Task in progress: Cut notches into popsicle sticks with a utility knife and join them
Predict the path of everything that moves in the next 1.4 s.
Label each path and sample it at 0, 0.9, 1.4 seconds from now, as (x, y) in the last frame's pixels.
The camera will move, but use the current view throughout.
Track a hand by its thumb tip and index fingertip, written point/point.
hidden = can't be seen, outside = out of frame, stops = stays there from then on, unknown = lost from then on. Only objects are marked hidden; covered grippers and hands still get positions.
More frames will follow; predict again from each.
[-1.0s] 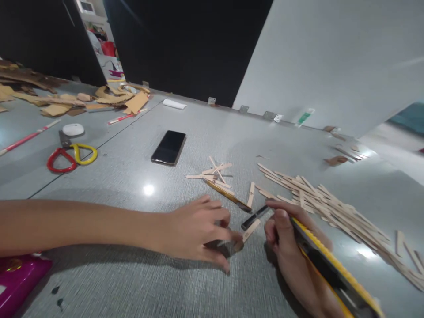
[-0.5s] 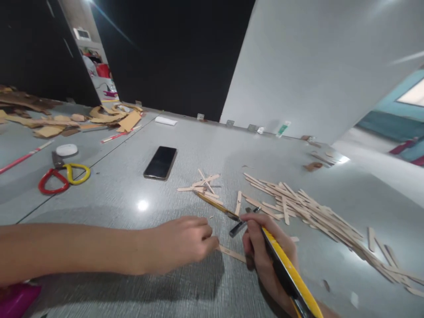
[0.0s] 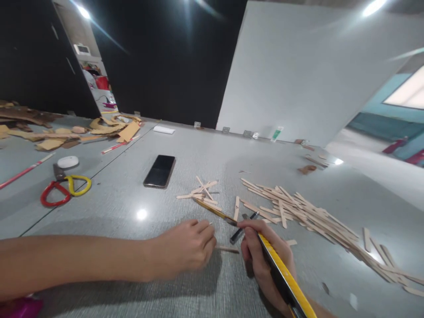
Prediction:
yellow and black utility knife: (282, 274) (295, 264) (258, 272)
notched wooden popsicle stick: (224, 249) (221, 260) (213, 267)
left hand: (203, 247)/(205, 250) (211, 244)/(210, 247) (212, 252)/(200, 253)
right hand: (244, 228)/(238, 231) (253, 232)/(247, 232) (225, 259)/(221, 263)

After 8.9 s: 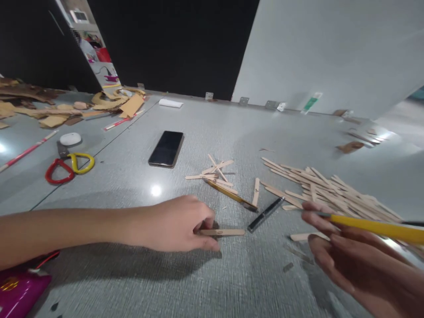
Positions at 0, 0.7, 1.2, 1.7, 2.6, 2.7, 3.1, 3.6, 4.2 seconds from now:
yellow and black utility knife: (378, 229) (348, 285) (340, 287) (332, 288) (313, 292) (314, 292) (307, 295) (296, 303) (309, 286)
notched wooden popsicle stick: (221, 232) (233, 285) (230, 285) (235, 248) (235, 259) (235, 258) (230, 260) (233, 254) (234, 253)
left hand: (219, 254)/(202, 244) (216, 260)/(226, 262) (212, 250)/(214, 257) (220, 241)/(219, 246) (221, 284)/(223, 278) (220, 283)/(223, 278) (223, 287)/(223, 258) (229, 285)/(239, 259) (230, 283)/(248, 244)
right hand: (325, 229)/(302, 218) (278, 243)/(268, 249) unknown

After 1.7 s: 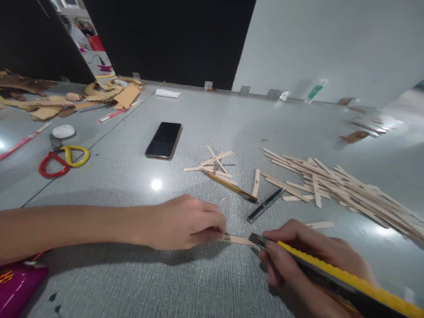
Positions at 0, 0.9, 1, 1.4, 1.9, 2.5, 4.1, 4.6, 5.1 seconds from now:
yellow and black utility knife: (335, 278) (315, 282) (316, 282) (309, 284) (297, 293) (311, 276) (296, 276) (308, 273) (316, 265)
notched wooden popsicle stick: (235, 239) (234, 250) (235, 249) (230, 251) (233, 245) (234, 244) (234, 247) (237, 248) (237, 249)
left hand: (220, 232)/(219, 237) (220, 274)/(223, 268) (220, 273)/(223, 269) (223, 277)/(223, 249) (229, 275)/(239, 250) (229, 273)/(248, 235) (218, 245)/(219, 252) (216, 241)/(219, 241) (213, 239)/(214, 241)
right hand: (261, 240)/(265, 258) (247, 245)/(251, 268) (248, 243)/(252, 268) (245, 245)/(255, 273) (244, 255)/(241, 259) (254, 250)/(250, 251) (253, 252)/(246, 252) (254, 245)/(243, 249) (246, 233)/(238, 246)

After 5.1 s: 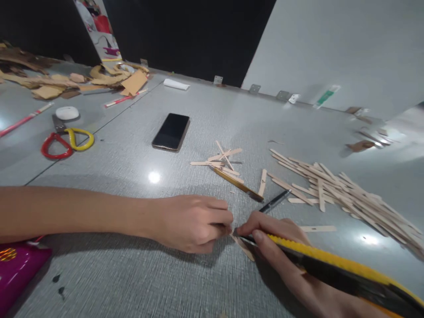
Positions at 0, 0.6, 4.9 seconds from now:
yellow and black utility knife: (328, 268) (318, 280) (286, 253)
notched wooden popsicle stick: (242, 246) (240, 245) (238, 206)
left hand: (218, 235)/(218, 237) (219, 242)/(222, 237) (213, 217)/(224, 214)
right hand: (256, 232)/(245, 243) (256, 245)/(248, 251) (265, 248)/(241, 224)

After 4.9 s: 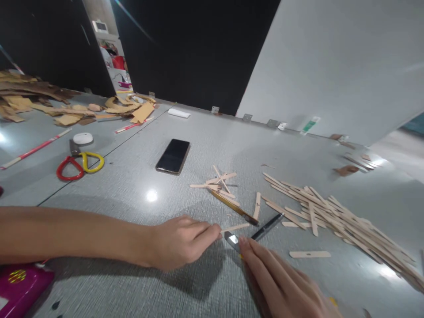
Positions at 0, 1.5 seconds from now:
left hand: (209, 240)/(220, 238) (223, 234)/(204, 245)
right hand: (259, 274)/(236, 248) (254, 265)/(241, 263)

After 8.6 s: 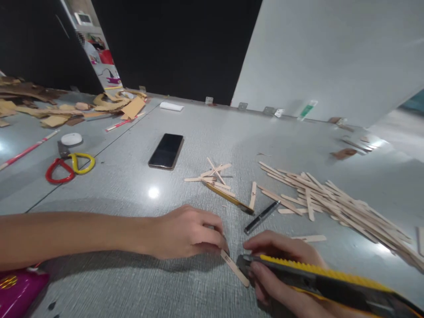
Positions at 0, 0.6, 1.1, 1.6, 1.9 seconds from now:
yellow and black utility knife: hidden (297, 287) (286, 290) (279, 299) (281, 302)
left hand: (221, 249)/(224, 250) (217, 257)/(217, 255) (213, 267)/(210, 263) (209, 265)/(195, 266) (210, 262)/(196, 265)

